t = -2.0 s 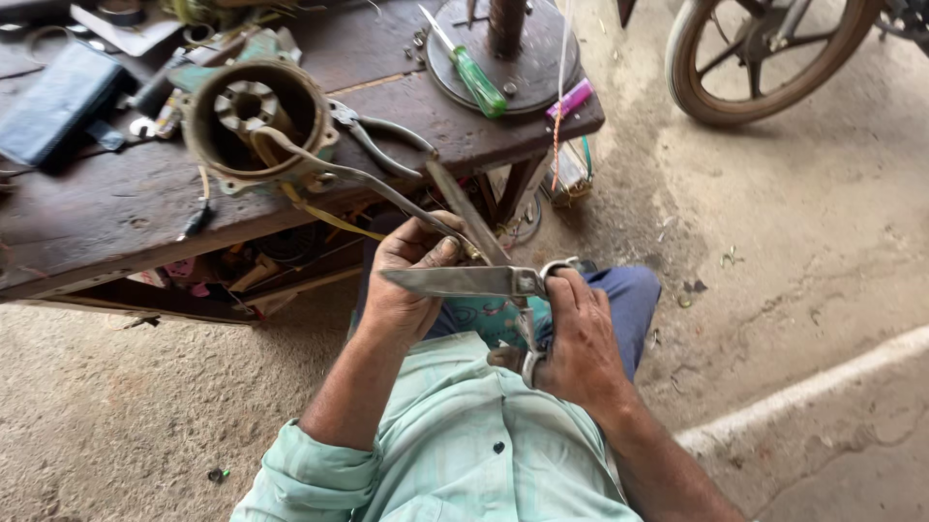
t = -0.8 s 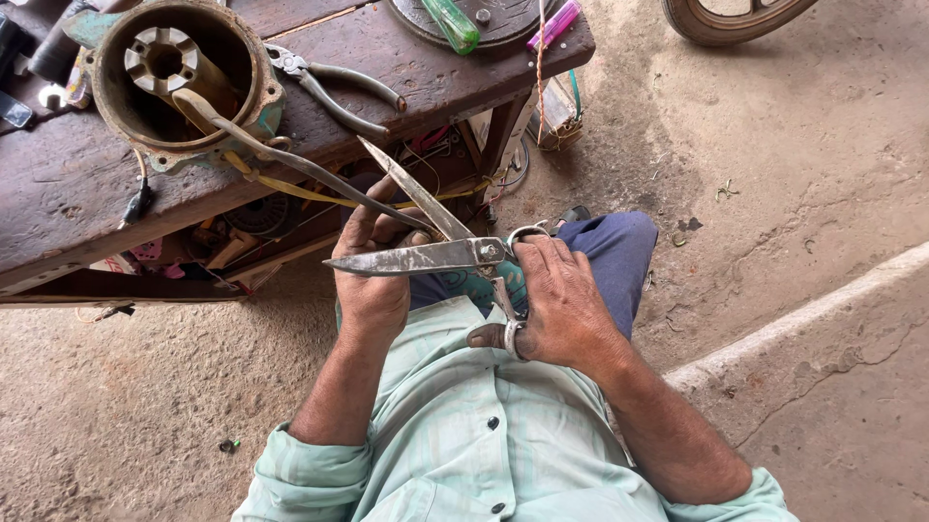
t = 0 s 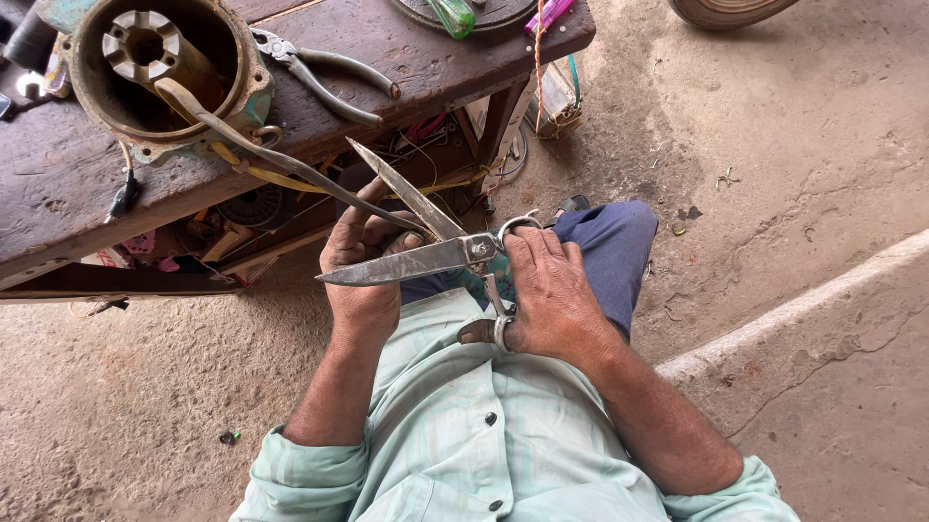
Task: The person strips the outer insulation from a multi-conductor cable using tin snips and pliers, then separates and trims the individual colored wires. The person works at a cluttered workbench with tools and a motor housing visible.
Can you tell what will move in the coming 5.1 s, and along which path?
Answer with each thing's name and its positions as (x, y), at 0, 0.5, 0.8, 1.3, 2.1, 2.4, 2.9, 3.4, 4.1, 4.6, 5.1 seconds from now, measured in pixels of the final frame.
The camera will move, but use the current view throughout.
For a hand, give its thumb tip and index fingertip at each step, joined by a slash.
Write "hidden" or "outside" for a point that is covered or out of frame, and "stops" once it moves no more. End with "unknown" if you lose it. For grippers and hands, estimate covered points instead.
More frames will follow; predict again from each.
large metal scissors: (466, 251) (459, 259) (459, 259) (459, 260) (458, 256) (455, 267) (459, 269) (461, 261) (456, 272) (465, 255) (456, 271)
left hand: (419, 242)/(381, 184) (413, 245)/(377, 191) (410, 247)/(374, 193) (410, 249)/(385, 213) (406, 251)/(398, 235) (398, 251)/(385, 233) (401, 252)/(390, 240) (403, 258)/(397, 246) (398, 264)/(385, 253) (403, 264)/(402, 247) (399, 258)/(386, 246)
right hand: (466, 342)/(505, 234) (464, 353)/(495, 243) (464, 353)/(493, 238) (469, 345)/(497, 239) (455, 334)/(495, 279) (462, 368)/(487, 272) (464, 354)/(495, 275) (478, 350)/(496, 281) (460, 364)/(493, 276) (476, 319)/(504, 299) (465, 352)/(494, 262)

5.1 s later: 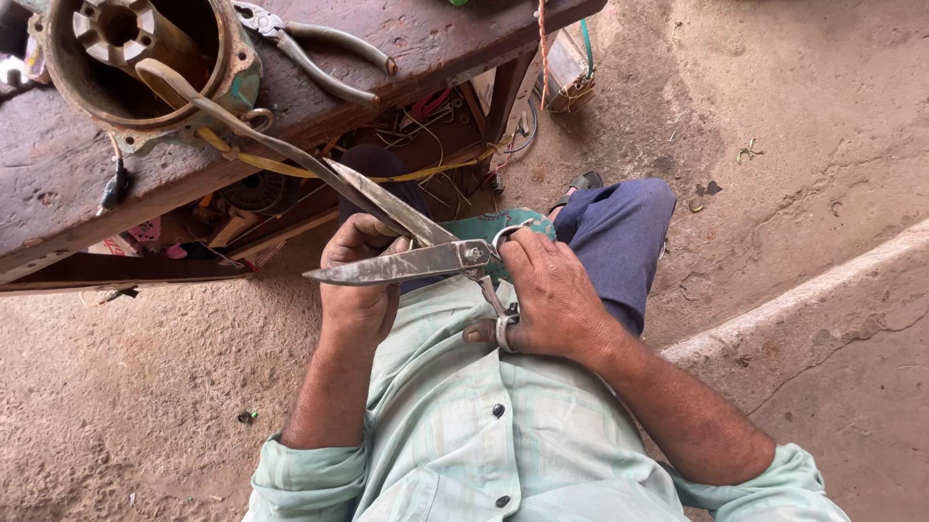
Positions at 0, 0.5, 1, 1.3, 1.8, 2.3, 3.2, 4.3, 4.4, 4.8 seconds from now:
large metal scissors: (462, 255) (459, 258) (471, 237) (469, 248) (462, 261) (467, 266) stops
grey multi-conductor cable: (287, 149) (290, 155) (312, 147) (302, 148) (283, 157) (278, 157) (286, 157) stops
left hand: (402, 243)/(388, 231) (400, 255)/(389, 241) (408, 244)/(408, 229) (407, 256)/(402, 240) (400, 249)/(384, 238) (392, 264)/(382, 251) (400, 271)/(394, 251) (400, 271)/(392, 253) (399, 272)/(392, 252) (392, 265)/(386, 246)
right hand: (472, 338)/(501, 245) (468, 350)/(501, 263) (478, 352)/(488, 267) (482, 359)/(497, 259) (471, 359)/(502, 262) (481, 335)/(515, 285) (466, 340)/(508, 278) (476, 330)/(513, 282) (474, 331)/(510, 284) (468, 323)/(507, 288)

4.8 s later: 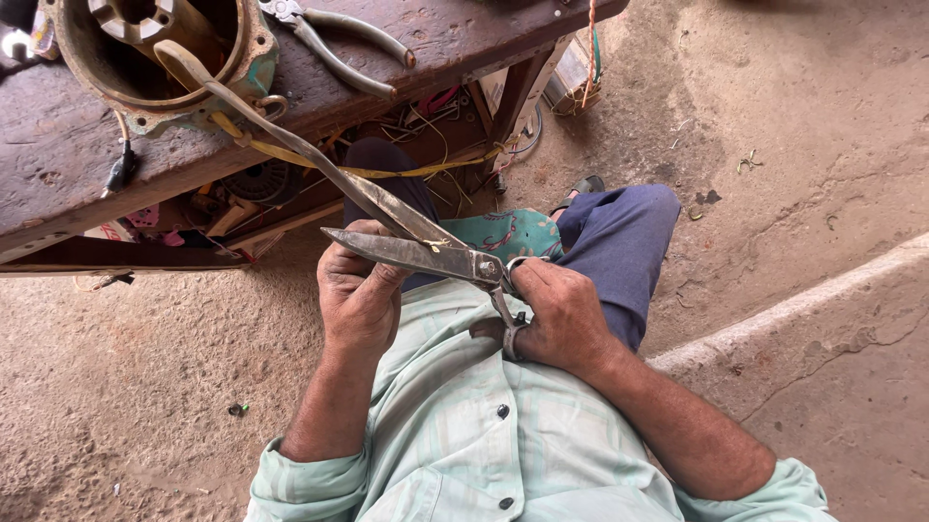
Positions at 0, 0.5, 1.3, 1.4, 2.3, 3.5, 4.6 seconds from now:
large metal scissors: (475, 265) (475, 253) (486, 260) (485, 265) (481, 272) outside outside
grey multi-conductor cable: (293, 141) (300, 144) (306, 137) (308, 138) (266, 144) (371, 94) (304, 82)
left hand: (399, 261)/(394, 241) (403, 249)/(406, 233) (395, 244)/(395, 234) (398, 244)/(398, 234) (384, 243)/(380, 226) (430, 261)/(403, 235) (402, 193)/(409, 198)
right hand: (472, 322)/(513, 289) (478, 323)/(519, 302) (488, 350)/(514, 295) (489, 357)/(503, 285) (481, 355)/(522, 292) (407, 58)/(430, 17) (425, 226)/(418, 172)

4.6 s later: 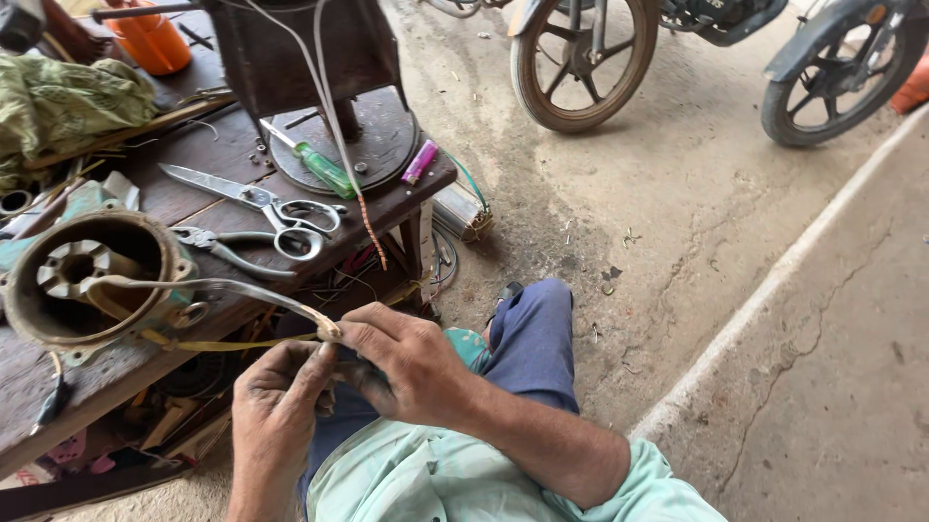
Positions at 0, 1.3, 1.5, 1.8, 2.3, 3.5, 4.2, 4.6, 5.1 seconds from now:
grey multi-conductor cable: (226, 284) (225, 271) (236, 273) (240, 277) (240, 302) (253, 308) (251, 326) (242, 317) (244, 293)
left hand: (326, 351)/(334, 354) (314, 307)/(339, 317) (322, 297)/(341, 324) (331, 311)/(341, 332) (346, 358)/(362, 364) (358, 378)/(366, 368) (359, 394)/(356, 386) (352, 400)/(358, 391) (350, 386)/(340, 365)
right hand: (348, 374)/(329, 332) (356, 350)/(347, 309) (352, 347)/(352, 322) (364, 349)/(357, 331) (380, 371)/(377, 355) (381, 366)/(382, 365) (377, 376)/(381, 377) (378, 363)/(379, 386) (303, 297)/(314, 263)

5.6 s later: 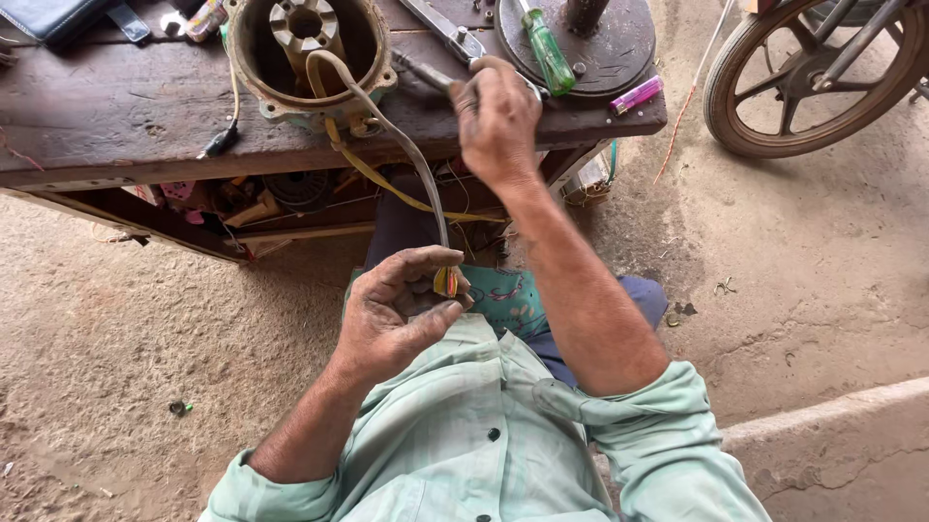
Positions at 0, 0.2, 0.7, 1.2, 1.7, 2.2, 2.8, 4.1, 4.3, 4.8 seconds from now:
grey-handled pliers: (436, 77) (448, 72) outside (494, 109) (613, 215) (572, 265) (560, 275) (540, 266) (529, 273) (520, 270)
grey multi-conductor cable: (406, 145) (408, 142) (401, 129) (379, 127) (416, 113) (434, 111) (418, 122) (405, 139) stops
left hand: (450, 307)/(454, 262) (446, 296)/(454, 253) (400, 261)/(427, 248) (381, 197)/(424, 206) (437, 181)/(475, 193) (479, 188)/(513, 204) (496, 214)/(502, 219) (447, 253)/(458, 291) (441, 252)/(452, 287) (445, 254)/(465, 281)
right hand: (449, 70)/(465, 89) (490, 70)/(496, 104) (535, 55)/(514, 58) (501, 197)/(489, 204) (562, 299)/(564, 290) (553, 323)/(543, 286) (551, 333)/(548, 300) (544, 305)/(564, 278) (525, 313)/(545, 283) (523, 312)/(543, 280)

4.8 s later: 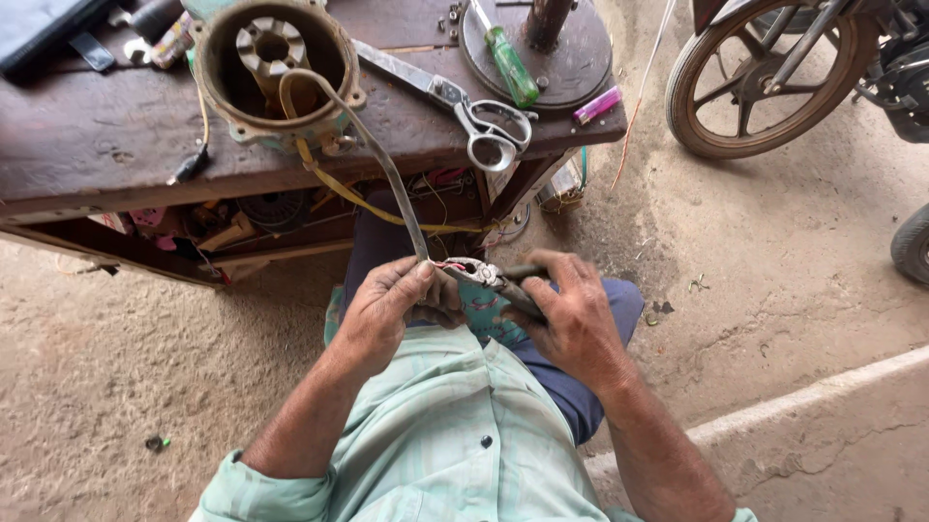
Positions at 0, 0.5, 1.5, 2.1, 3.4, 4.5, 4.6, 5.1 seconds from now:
grey-handled pliers: (498, 280) (487, 272) (413, 91) (419, 100) (509, 307) (560, 309) (562, 303) (536, 317)
grey multi-conductor cable: (379, 152) (378, 141) (356, 89) (334, 96) (367, 211) (400, 189) (410, 186) (402, 193)
left hand: (424, 267)/(445, 293) (437, 264)/(449, 235) (360, 103)/(368, 90) (339, 122)/(350, 106) (405, 403)/(415, 394) (412, 354)/(405, 292) (413, 382)/(407, 319) (327, 307)/(349, 299)
right hand: (504, 321)/(522, 287) (498, 297)/(482, 261) (402, 87)/(422, 70) (402, 89)/(423, 85) (533, 260)/(540, 248) (541, 292)/(563, 259) (552, 288)/(567, 261) (545, 309)/(553, 274)

